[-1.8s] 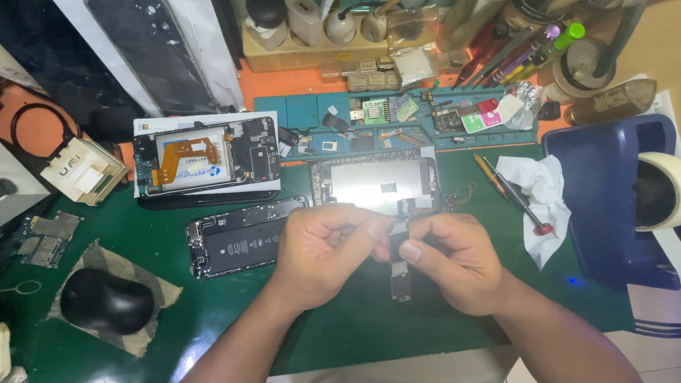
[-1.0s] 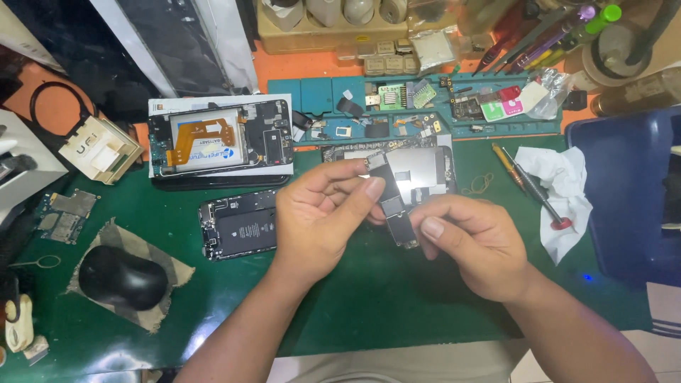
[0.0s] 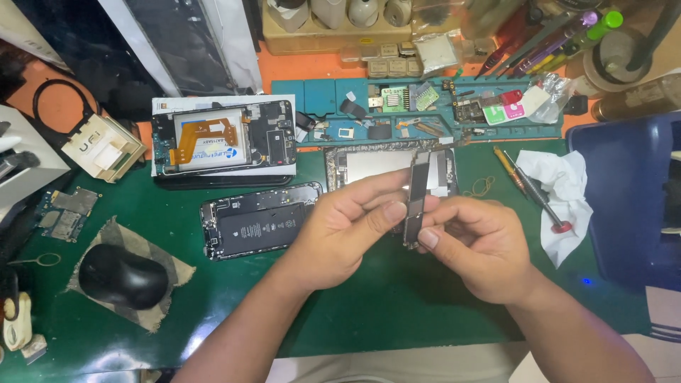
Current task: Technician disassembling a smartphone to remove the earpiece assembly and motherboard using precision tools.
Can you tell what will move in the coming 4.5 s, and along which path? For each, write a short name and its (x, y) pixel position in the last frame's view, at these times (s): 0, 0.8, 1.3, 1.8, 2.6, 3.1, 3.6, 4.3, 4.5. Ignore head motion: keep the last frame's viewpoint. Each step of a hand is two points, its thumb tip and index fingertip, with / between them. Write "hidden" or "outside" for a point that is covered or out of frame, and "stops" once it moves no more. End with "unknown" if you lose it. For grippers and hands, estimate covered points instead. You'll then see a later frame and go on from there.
L-shaped smartphone motherboard: (416, 198) (413, 199) (409, 202) (397, 188) (412, 208) (415, 210) (413, 211) (412, 216) (413, 216)
left hand: (398, 209)/(412, 175) (400, 205)/(400, 182) (398, 204)/(400, 167) (390, 197)/(369, 163) (413, 218)/(387, 207) (417, 221)/(391, 213) (417, 222)/(390, 214) (417, 228)/(395, 208) (422, 231)/(401, 208)
right hand: (424, 235)/(424, 237) (432, 226)/(418, 241) (427, 226)/(414, 248) (443, 229)/(415, 188) (452, 207)/(444, 197) (454, 211)/(449, 197) (451, 220)/(453, 198) (443, 223)/(449, 201) (445, 223)/(450, 200)

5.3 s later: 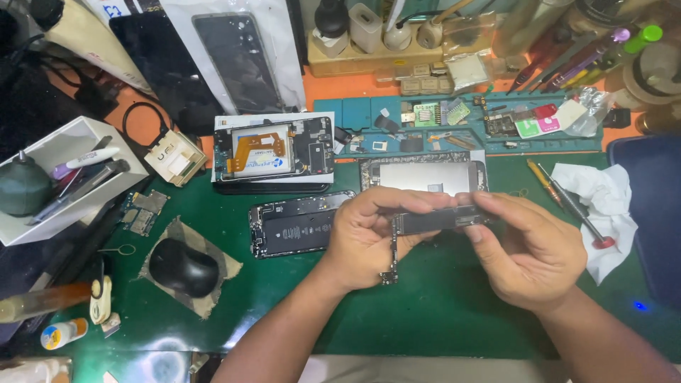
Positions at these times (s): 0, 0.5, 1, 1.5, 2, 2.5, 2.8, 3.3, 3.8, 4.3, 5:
L-shaped smartphone motherboard: (434, 220) (434, 219) (433, 218) (438, 221) (452, 217) (450, 219) (460, 207) (440, 209) (440, 212) (438, 211) (433, 212)
left hand: (434, 233)/(426, 211) (431, 232)/(423, 210) (429, 231)/(424, 208) (437, 240)/(433, 215) (415, 209)/(407, 207) (391, 192)/(405, 209) (446, 247)/(443, 188) (433, 224)/(431, 196) (437, 227)/(435, 200) (432, 228)/(433, 195) (426, 224)/(437, 192)
right hand: (471, 224)/(483, 197) (468, 221)/(482, 196) (468, 220)/(482, 195) (475, 221)/(474, 207) (496, 216)/(497, 207) (492, 212)/(487, 211) (508, 199)/(493, 198) (466, 227)/(489, 189) (469, 221)/(485, 194) (466, 225)/(482, 200) (451, 236)/(472, 213)

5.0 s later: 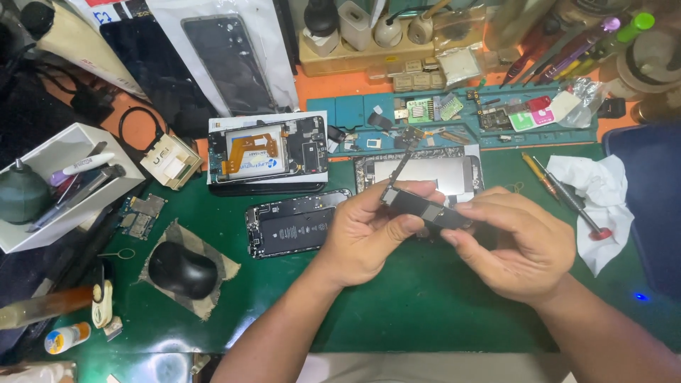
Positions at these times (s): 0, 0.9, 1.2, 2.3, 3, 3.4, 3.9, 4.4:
left hand: (417, 221)/(428, 188) (416, 225)/(440, 200) (416, 226)/(443, 200) (415, 220)/(436, 190) (413, 212)/(430, 191) stops
right hand: (443, 231)/(463, 208) (427, 264)/(455, 233) (432, 284)/(454, 235) (465, 244)/(474, 221) (429, 253)/(444, 220) stops

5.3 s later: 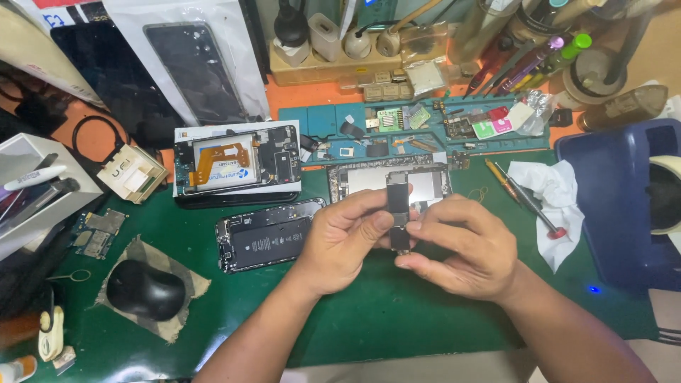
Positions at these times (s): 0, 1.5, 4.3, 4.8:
L-shaped smartphone motherboard: (399, 211) (404, 227) outside outside
left hand: (388, 219)/(404, 194) (407, 235)/(420, 207) outside unknown
right hand: (401, 260)/(416, 228) (480, 192)/(494, 169) unknown

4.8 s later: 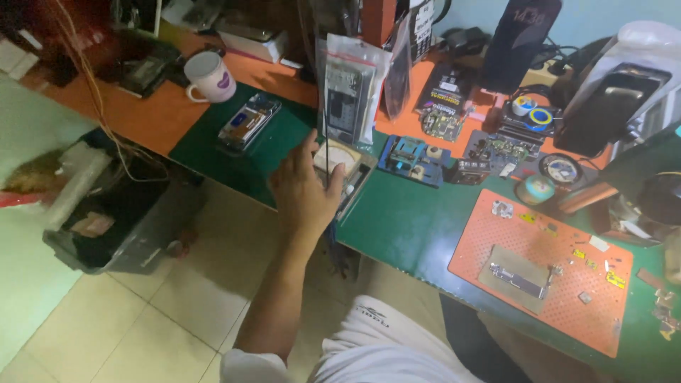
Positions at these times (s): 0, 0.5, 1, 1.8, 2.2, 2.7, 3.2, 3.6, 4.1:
blue multi-lead power cable: (333, 236) (333, 236) (340, 226) (407, 282) (439, 276) (431, 258) (426, 242) (422, 256) (420, 244)
left hand: (340, 167)/(315, 133) (352, 241)/(354, 201) (334, 233)/(332, 201) (469, 335)/(458, 338) outside/(464, 352) (531, 323)/(536, 314) (513, 307)/(510, 297) (508, 297)/(520, 283) (502, 308)/(502, 301)

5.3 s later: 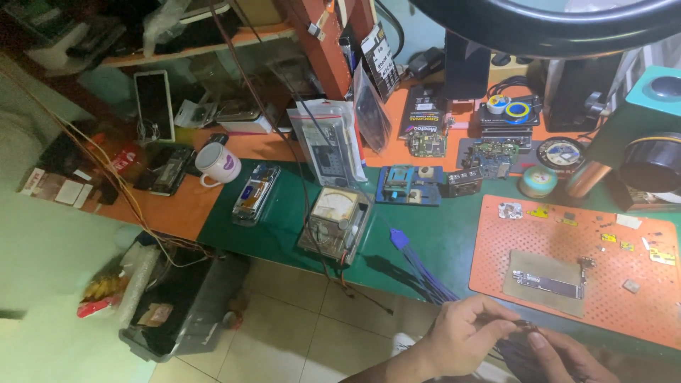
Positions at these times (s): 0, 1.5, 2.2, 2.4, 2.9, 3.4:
left hand: (511, 323)/(514, 318) (512, 333)/(513, 312) (512, 331)/(520, 321) (508, 324)/(509, 311) (506, 321)/(499, 304) unknown
right hand: (536, 337)/(523, 329) (545, 342)/(536, 334) (548, 343)/(540, 315) (549, 340)/(537, 314) (532, 333)/(525, 314) (534, 312)/(522, 305)

